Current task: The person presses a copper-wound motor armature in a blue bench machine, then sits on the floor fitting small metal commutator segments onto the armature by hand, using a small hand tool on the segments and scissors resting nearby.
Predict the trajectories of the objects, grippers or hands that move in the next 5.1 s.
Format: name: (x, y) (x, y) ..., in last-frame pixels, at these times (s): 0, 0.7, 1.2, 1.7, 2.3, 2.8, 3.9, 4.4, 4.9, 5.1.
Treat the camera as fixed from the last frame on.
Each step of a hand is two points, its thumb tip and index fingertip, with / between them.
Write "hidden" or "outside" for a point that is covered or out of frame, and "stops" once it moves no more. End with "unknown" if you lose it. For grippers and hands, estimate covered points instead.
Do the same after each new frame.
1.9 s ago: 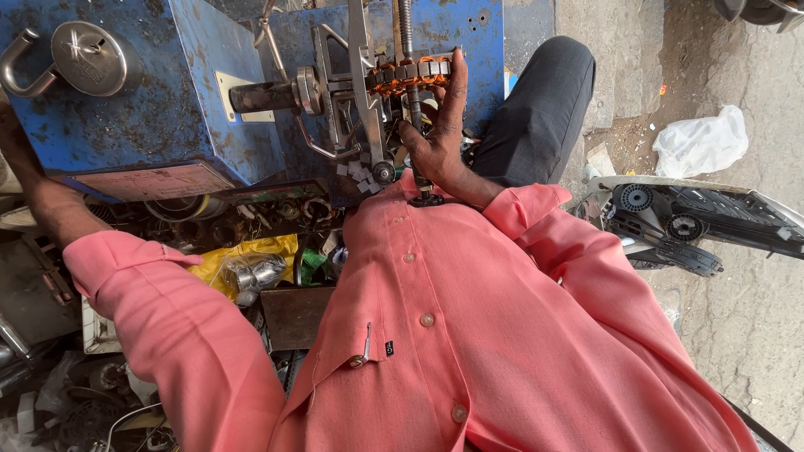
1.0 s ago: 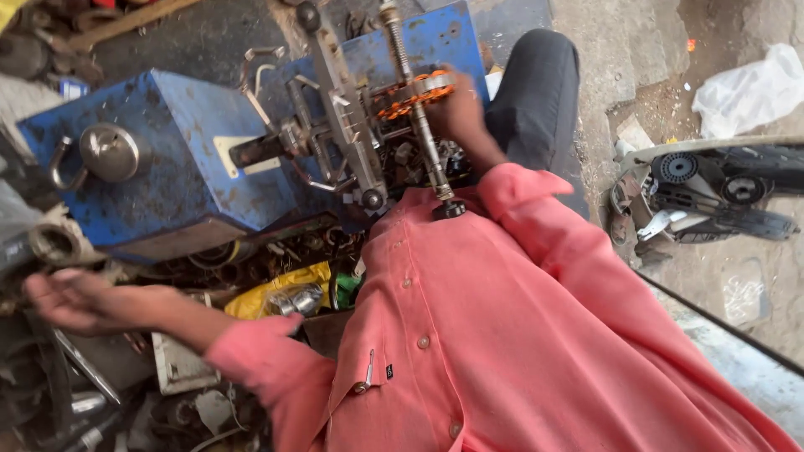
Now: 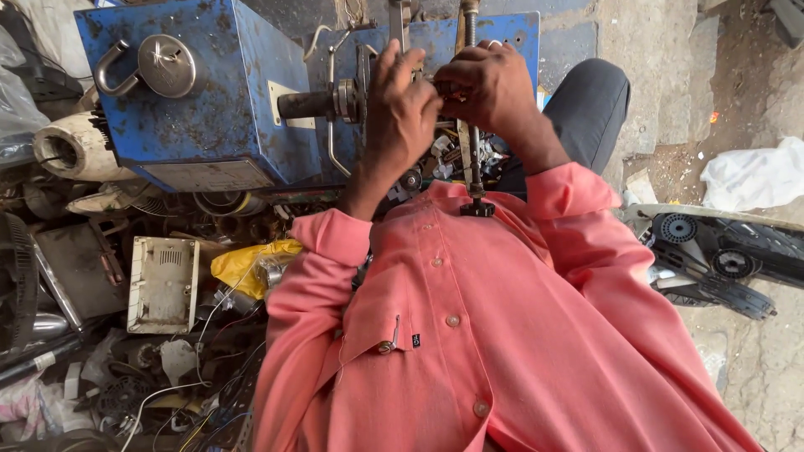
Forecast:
copper-wound motor armature: (462, 92) (467, 90) (470, 87) (480, 91) (481, 88) (476, 85) (482, 81) (468, 78) (461, 80) (467, 92)
left hand: (434, 98)/(425, 97) (432, 81)/(430, 78) (451, 58)/(444, 66) (461, 135)/(451, 148) (460, 53)/(456, 53) (462, 124)/(459, 129) (399, 104)/(409, 84) (404, 101)/(416, 72) unknown
right hand: (439, 106)/(441, 82) (470, 99)/(457, 79) (465, 100)/(463, 62) (482, 107)/(480, 73) (476, 102)/(472, 71) (478, 98)/(475, 61) (528, 78)/(500, 65) (507, 78)/(483, 61) (504, 78)/(488, 58) (486, 116)/(514, 70)

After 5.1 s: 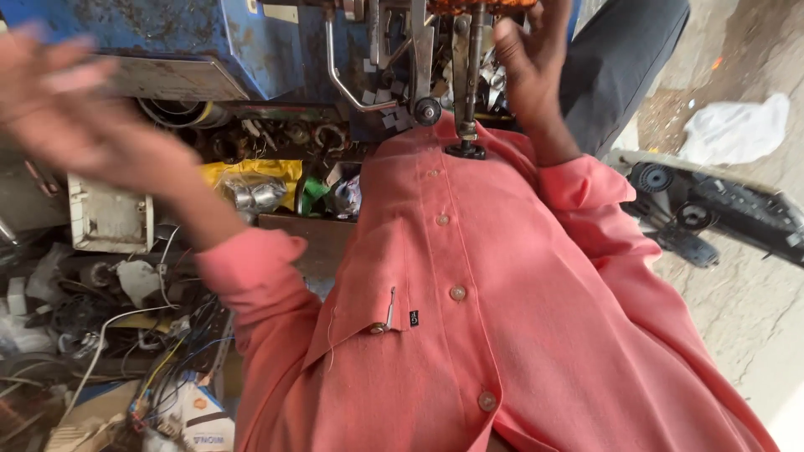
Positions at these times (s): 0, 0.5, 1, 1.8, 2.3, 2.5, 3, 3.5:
left hand: (109, 81)/(46, 64) (33, 6)/outside unknown
right hand: (495, 40)/outside (467, 69)/(547, 8) (475, 67)/(518, 17) (469, 67)/(528, 6) (461, 66)/(514, 12) (463, 65)/(522, 7) (470, 66)/(540, 4) (469, 64)/outside

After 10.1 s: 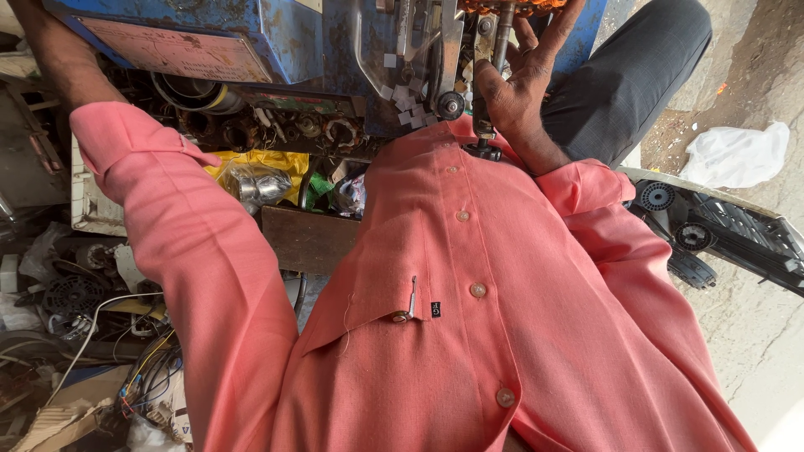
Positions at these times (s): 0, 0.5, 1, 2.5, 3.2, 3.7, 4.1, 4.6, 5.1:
copper-wound motor armature: (509, 4) (509, 4) outside outside outside outside outside stops
right hand: (491, 69)/(578, 14) (491, 70)/(576, 15) (491, 70)/(579, 3) (495, 37)/outside (476, 60)/outside (475, 58)/outside (481, 58)/outside stops

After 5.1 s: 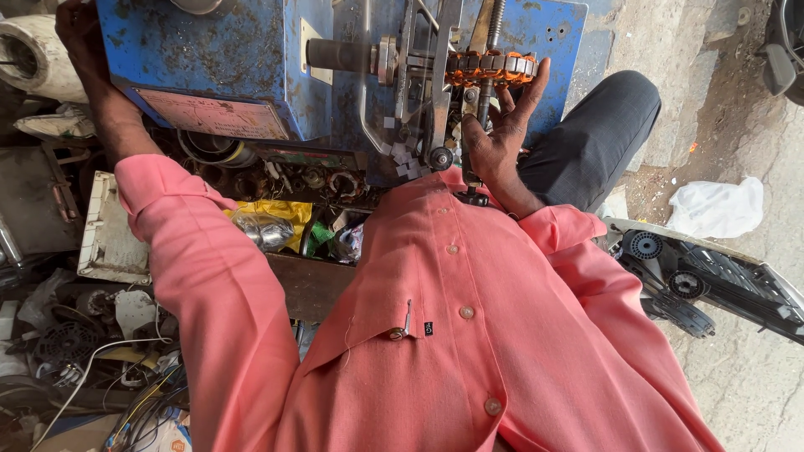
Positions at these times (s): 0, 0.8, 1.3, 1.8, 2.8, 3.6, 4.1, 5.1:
right hand: (474, 122)/(547, 68) (474, 122)/(546, 68) (473, 121)/(546, 70) (473, 122)/(546, 71) (475, 122)/(547, 68) (474, 122)/(547, 67) (474, 117)/(547, 60) (467, 110)/(527, 76)

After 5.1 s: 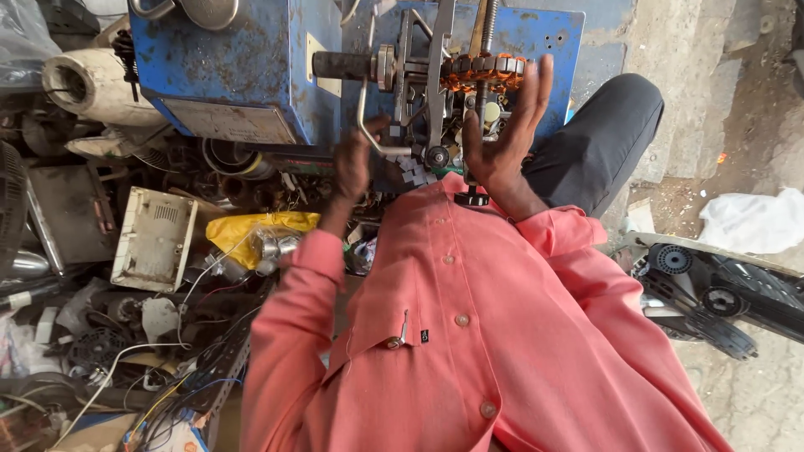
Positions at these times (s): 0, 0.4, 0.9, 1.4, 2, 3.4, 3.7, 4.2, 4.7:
copper-wound motor armature: (484, 73) (484, 73) (484, 73) (484, 73) (484, 73) (550, 53) (524, 60) (601, 95) (740, 224)
left hand: (369, 131)/(385, 116) (416, 144)/(406, 106) (405, 98)/(403, 74) (387, 83)/(384, 78) (407, 143)/(406, 141) (534, 89)/(537, 53) (496, 140)/(496, 99) (469, 123)/(480, 100) (454, 130)/(468, 122)
right hand: (475, 112)/(534, 71) (389, 148)/(383, 97) (363, 130)/(362, 78) (391, 102)/(386, 50) (525, 88)/(553, 58) (568, 87)/(522, 75) (561, 78)/(510, 81) (653, 94)/(599, 74) (770, 282)/(659, 172)

